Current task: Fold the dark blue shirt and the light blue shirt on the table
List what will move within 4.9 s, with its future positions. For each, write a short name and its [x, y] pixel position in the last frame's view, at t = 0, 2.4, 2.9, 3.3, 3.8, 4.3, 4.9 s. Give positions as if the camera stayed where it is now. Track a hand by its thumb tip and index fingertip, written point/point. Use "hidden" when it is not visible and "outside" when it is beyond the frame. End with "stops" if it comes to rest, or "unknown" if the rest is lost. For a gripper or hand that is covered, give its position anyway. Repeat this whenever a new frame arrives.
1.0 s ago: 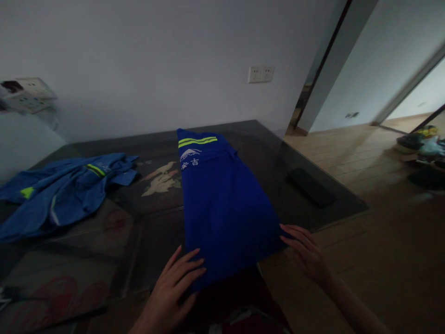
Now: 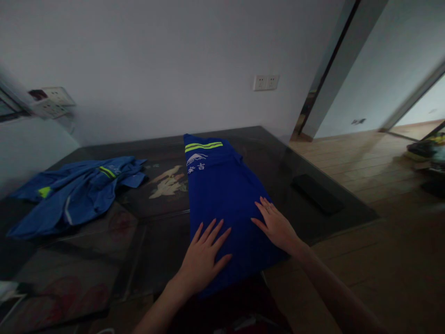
dark blue shirt: [228, 206] [228, 213] [230, 218] [230, 218] [230, 218] [227, 219] [231, 214]
right hand: [252, 219]/[255, 203] [281, 261]/[279, 266] [281, 263]/[279, 265] [305, 256]/[305, 265] [264, 215]/[259, 205] [268, 218]/[264, 208] [268, 210]/[265, 201]

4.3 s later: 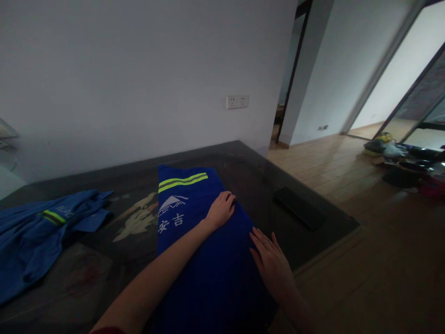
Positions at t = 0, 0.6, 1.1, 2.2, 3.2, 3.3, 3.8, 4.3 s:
dark blue shirt: [212, 249] [218, 237] [218, 237] [218, 237] [218, 237] [218, 237] [218, 237] [209, 227]
left hand: [234, 204]/[236, 199] [232, 203]/[237, 193] [183, 210]/[188, 201] [186, 214]/[194, 206] [177, 183]/[178, 175] [177, 177]/[176, 170] [182, 179]/[182, 173] [167, 162]/[166, 167]
right hand: [251, 247]/[247, 234] [250, 239]/[247, 226] [209, 197]/[206, 186] [212, 183]/[211, 177] [200, 177]/[199, 174] [197, 172]/[197, 169] [201, 176]/[203, 171] [202, 176]/[202, 171]

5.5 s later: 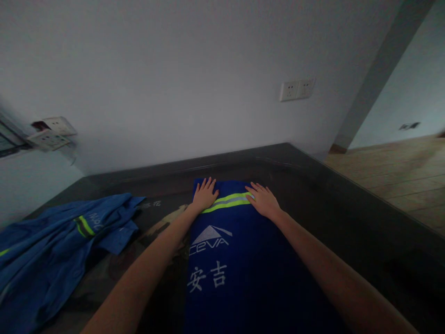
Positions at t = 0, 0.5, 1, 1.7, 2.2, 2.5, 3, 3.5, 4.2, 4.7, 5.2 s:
dark blue shirt: [247, 267] [247, 260] [245, 263] [247, 263] [247, 265] [248, 265] [247, 264] [252, 279] stops
left hand: [218, 191]/[215, 180] [203, 175]/[203, 175] [209, 179]/[205, 183] [201, 180]/[203, 181] [200, 168]/[200, 172] [205, 176]/[203, 177] [205, 178]/[205, 176] [207, 183]/[210, 177] [221, 195]/[223, 187] [211, 188]/[215, 186] [230, 232]/[234, 216]

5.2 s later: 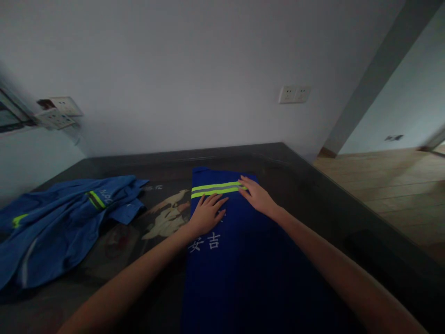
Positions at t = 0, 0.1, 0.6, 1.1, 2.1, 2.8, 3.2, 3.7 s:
dark blue shirt: [242, 252] [242, 252] [242, 252] [242, 252] [242, 252] [242, 252] [242, 252] [252, 277]
left hand: [225, 211]/[229, 199] [225, 212]/[229, 200] [223, 210]/[227, 197] [225, 249]/[232, 230] [207, 301]/[228, 292] outside outside outside
right hand: [239, 189]/[237, 181] [237, 202]/[237, 190] [242, 202]/[239, 192] [260, 224]/[252, 206] [278, 271]/[263, 250] outside outside outside

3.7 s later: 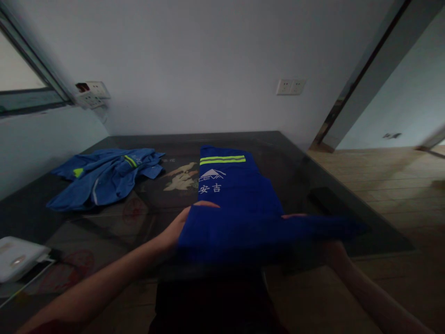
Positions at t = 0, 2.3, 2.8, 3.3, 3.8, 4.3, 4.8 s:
dark blue shirt: [242, 212] [260, 193] [242, 196] [239, 206] [237, 204] [236, 201] [234, 198]
left hand: [209, 218]/[217, 211] [197, 140]/[204, 133] [208, 153]/[207, 151] [205, 164]/[206, 162] [204, 158]/[204, 158] [203, 157]/[204, 157] [208, 157]/[211, 156]
right hand: [294, 219]/[284, 219] [330, 132]/[326, 127] [251, 140]/[252, 144] [249, 157]/[249, 161] [248, 153]/[250, 156] stops

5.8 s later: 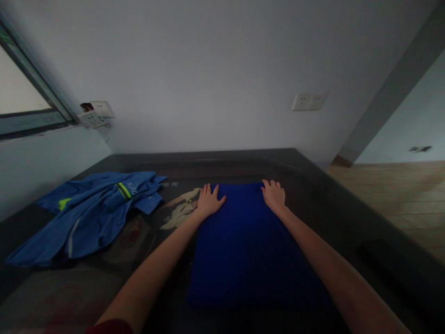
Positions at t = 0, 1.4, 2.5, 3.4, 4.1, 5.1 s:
dark blue shirt: [249, 239] [245, 237] [247, 254] stops
left hand: [226, 196]/[217, 185] [202, 273]/[199, 273] [217, 204]/[212, 202] [213, 201]/[208, 192] [199, 262]/[203, 233] [187, 328]/[200, 304]
right hand: [263, 187]/[263, 180] [316, 282]/[316, 268] [254, 194]/[254, 189] [247, 192]/[248, 189] [209, 185]/[210, 185] [206, 187]/[209, 187]

